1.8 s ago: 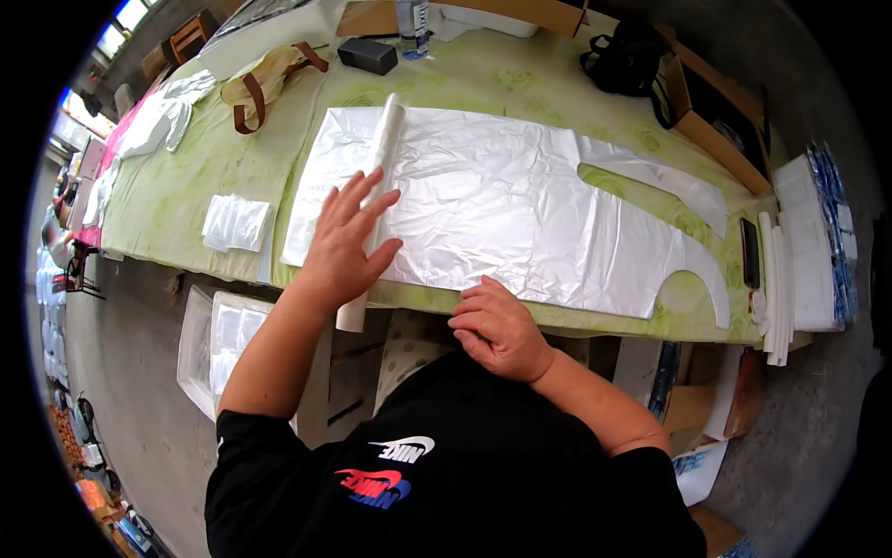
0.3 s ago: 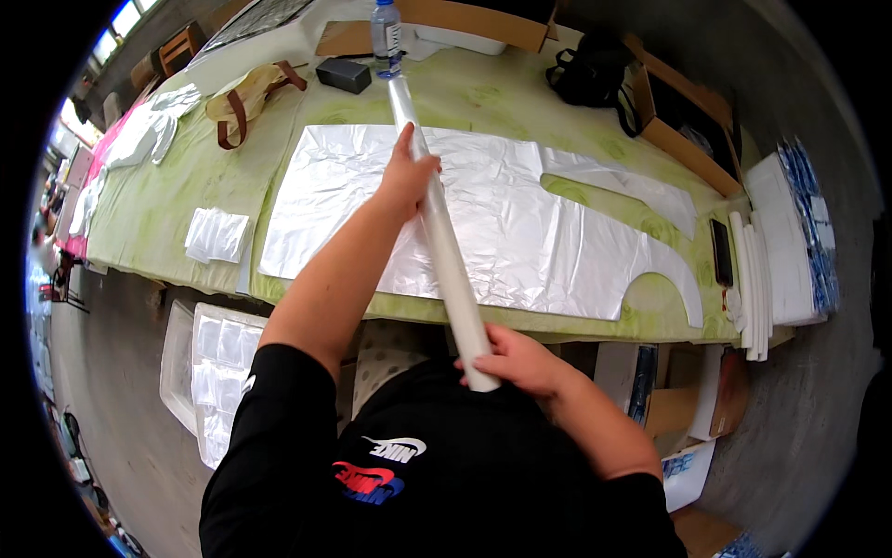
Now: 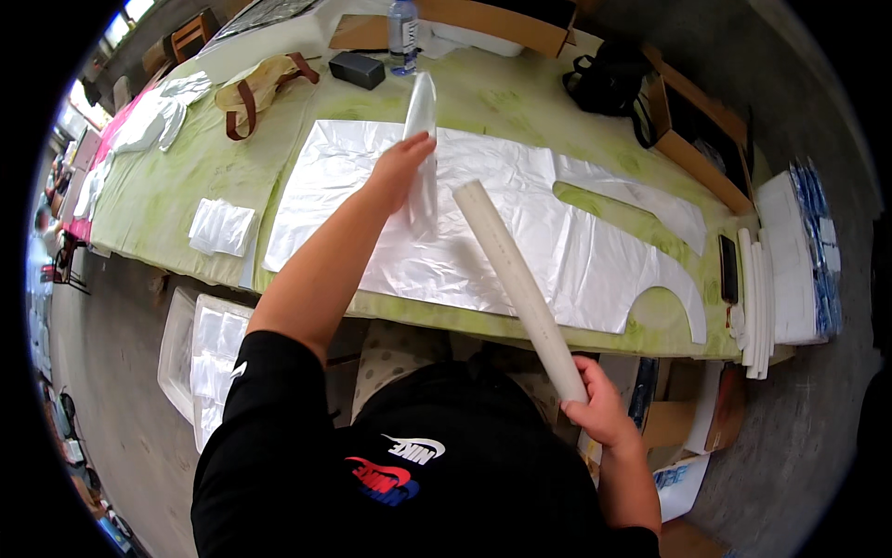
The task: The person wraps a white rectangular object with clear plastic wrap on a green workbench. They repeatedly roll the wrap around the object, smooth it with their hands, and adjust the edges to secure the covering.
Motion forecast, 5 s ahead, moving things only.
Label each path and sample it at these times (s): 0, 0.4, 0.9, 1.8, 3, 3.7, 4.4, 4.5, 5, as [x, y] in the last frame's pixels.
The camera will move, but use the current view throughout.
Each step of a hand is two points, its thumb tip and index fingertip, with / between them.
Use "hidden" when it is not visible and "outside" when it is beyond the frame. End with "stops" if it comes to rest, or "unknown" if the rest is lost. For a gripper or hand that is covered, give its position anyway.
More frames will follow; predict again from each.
white foam tube: [524, 290] [481, 230] [532, 207] [543, 220] stops
thin white plastic apron: [421, 156] [422, 269] [465, 276] [481, 260] [479, 309] [492, 273] [501, 269] [496, 278] [450, 346]
left hand: [430, 147]/[425, 138] [441, 253]/[444, 231] [452, 330]/[474, 321] [458, 289]/[457, 263] [440, 323]/[489, 296] [475, 279]/[462, 275] [462, 343]/[462, 319] [451, 354]/[450, 345] [442, 333]/[441, 312]
right hand: [560, 398]/[563, 358] [539, 297]/[549, 270] [548, 302]/[556, 262] [485, 275]/[484, 272] [514, 330]/[506, 307] [506, 287]/[516, 291] [511, 286]/[514, 250] [504, 295]/[505, 259] [466, 328]/[465, 312]

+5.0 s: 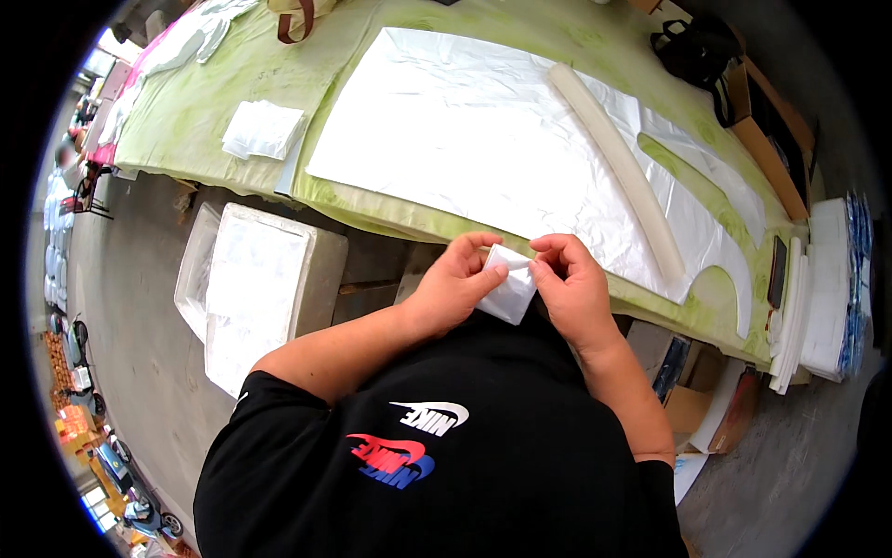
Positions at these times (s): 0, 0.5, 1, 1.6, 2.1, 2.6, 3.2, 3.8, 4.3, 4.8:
white foam tube: [624, 167] [624, 167] [611, 152] [618, 196] [627, 206] [639, 209] [639, 209] [639, 209] [639, 209] [622, 200]
thin white plastic apron: [509, 283] [277, 134] [276, 136] hidden hidden hidden hidden hidden hidden hidden
thin white plastic apron: [523, 153] [523, 153] [523, 153] [523, 153] [523, 153] [598, 182] [617, 215] [544, 156] [519, 157] [514, 145]
left hand: [503, 267]/[503, 244] [268, 125]/[274, 118] [291, 140]/[297, 118] [551, 233]/[582, 192] [606, 257]/[632, 246] [648, 249]/[644, 240] [668, 238]/[667, 213] [578, 100]/[578, 86] [539, 161]/[561, 135] [570, 195]/[585, 151]
right hand: [531, 265]/[532, 247] [532, 261]/[534, 251] [639, 252]/[649, 228] [579, 287]/[621, 250] [637, 307]/[658, 286] [642, 327]/[649, 312] [707, 245]/[733, 218] [719, 254]/[738, 241] [719, 253]/[727, 243] [574, 274]/[580, 250]

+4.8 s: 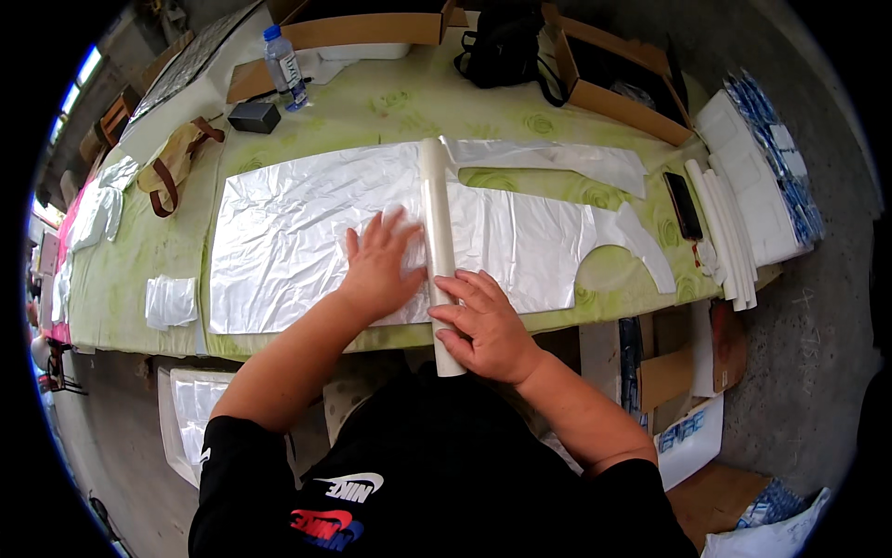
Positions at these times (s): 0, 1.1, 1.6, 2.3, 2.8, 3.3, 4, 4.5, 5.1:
white foam tube: [440, 254] [396, 254] [389, 256] [394, 257] [389, 259] [388, 256] [370, 261] [340, 261] [270, 267]
thin white plastic apron: [376, 230] [387, 231] [379, 234] [391, 221] [379, 226] [388, 218] [370, 221] [349, 219] [278, 243]
left hand: [419, 262]/[416, 215] [402, 285]/[410, 248] [398, 288]/[405, 250] [405, 283]/[411, 246] [397, 286]/[405, 248] [404, 282]/[409, 247] [385, 268]/[385, 232] [357, 282]/[365, 251] [259, 280]/[252, 234]
right hand: [444, 334]/[437, 312] [585, 170]/[601, 153] [591, 227]/[613, 204] [635, 155]/[633, 151] [430, 217]/[431, 171] [455, 163]/[461, 137] [377, 291]/[364, 277] [345, 349]/[337, 343] [402, 360]/[396, 354]

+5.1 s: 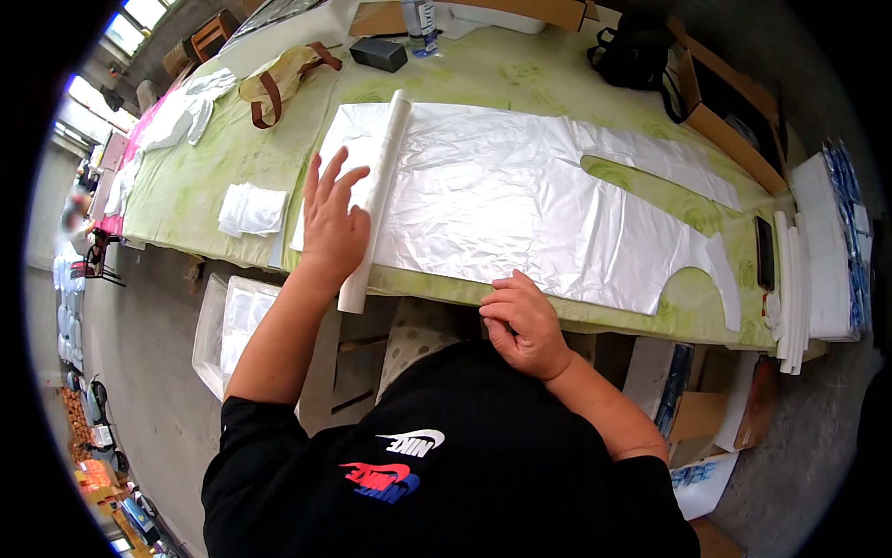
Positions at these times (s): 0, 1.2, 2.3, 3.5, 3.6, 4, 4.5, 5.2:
white foam tube: [375, 198] [450, 202] [490, 223] [507, 240] [512, 249] [552, 226] [540, 179] [550, 191]
thin white plastic apron: [369, 181] [453, 160] [488, 201] [456, 127] [449, 117] [455, 198] [472, 227] [492, 256]
left hand: [358, 208]/[363, 162] [451, 165]/[470, 150] [510, 195]/[478, 150] [477, 123]/[444, 94] [473, 120]/[443, 95] [462, 177]/[470, 166] [465, 283]/[479, 267] [453, 313]/[449, 246]
right hand: [487, 321]/[485, 314] [442, 311]/[449, 262] [476, 290]/[498, 244] [537, 353]/[547, 295] [547, 366]/[553, 308] [592, 350]/[604, 298] [592, 252]/[597, 210] [499, 277]/[493, 268]

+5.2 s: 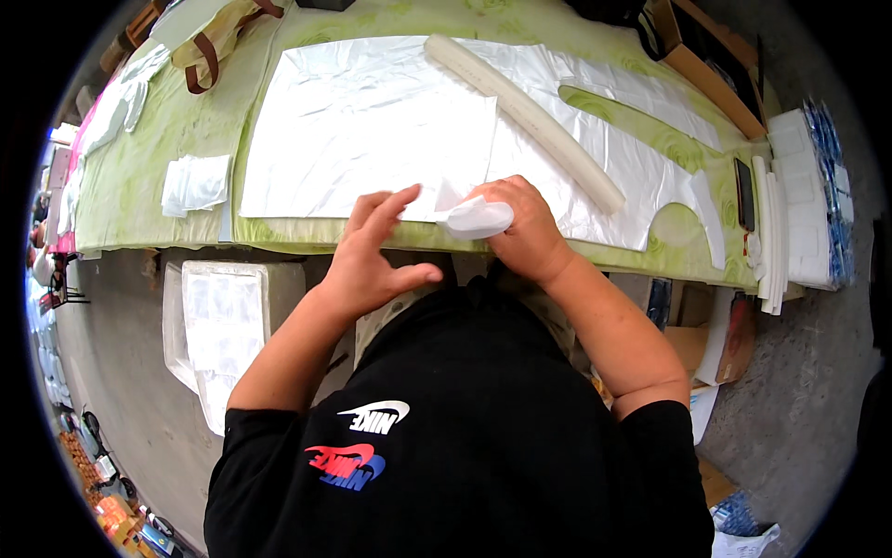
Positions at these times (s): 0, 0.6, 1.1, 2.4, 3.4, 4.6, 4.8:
thin white plastic apron: [467, 195] [461, 161] [466, 204] [479, 184] [435, 274] [214, 186] [205, 188]
left hand: [430, 263]/[420, 188] [442, 201]/[432, 147] [457, 255]/[479, 193] [477, 200]/[484, 149] [426, 260]/[439, 249] [225, 185]/[228, 161] [216, 185]/[220, 161]
right hand: [476, 218]/[470, 208] [482, 192]/[491, 166] [485, 233]/[492, 201] [497, 182]/[504, 165] [448, 251]/[446, 218] [524, 198]/[524, 172] [573, 200]/[579, 162]

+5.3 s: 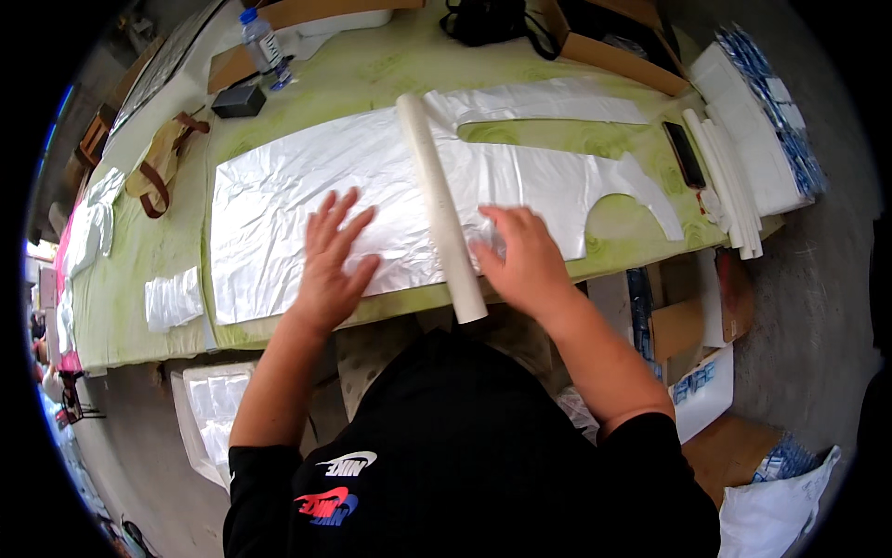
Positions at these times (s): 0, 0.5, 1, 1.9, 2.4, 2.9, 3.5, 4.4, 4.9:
white foam tube: [439, 206] [440, 207] [442, 210] [456, 222] [456, 222] [456, 222] [456, 222] [446, 231] [415, 239]
thin white plastic apron: [411, 209] [411, 209] [411, 209] [459, 190] [464, 185] [490, 206] [348, 205] [383, 196] [379, 199]
left hand: [370, 257]/[369, 212] [437, 263]/[436, 217] [440, 263]/[441, 219] [531, 240]/[530, 221] [526, 216]/[517, 216] [566, 147]/[555, 147] [276, 200]/[262, 180] [430, 231]/[434, 176] [422, 245]/[426, 217]
right hand: [481, 244]/[491, 205] [505, 122]/[509, 102] [581, 174]/[591, 146] [569, 262]/[577, 238] [568, 206]/[578, 181] [574, 191]/[579, 152] [594, 182]/[605, 160] [449, 310]/[441, 286] [440, 215]/[432, 183]

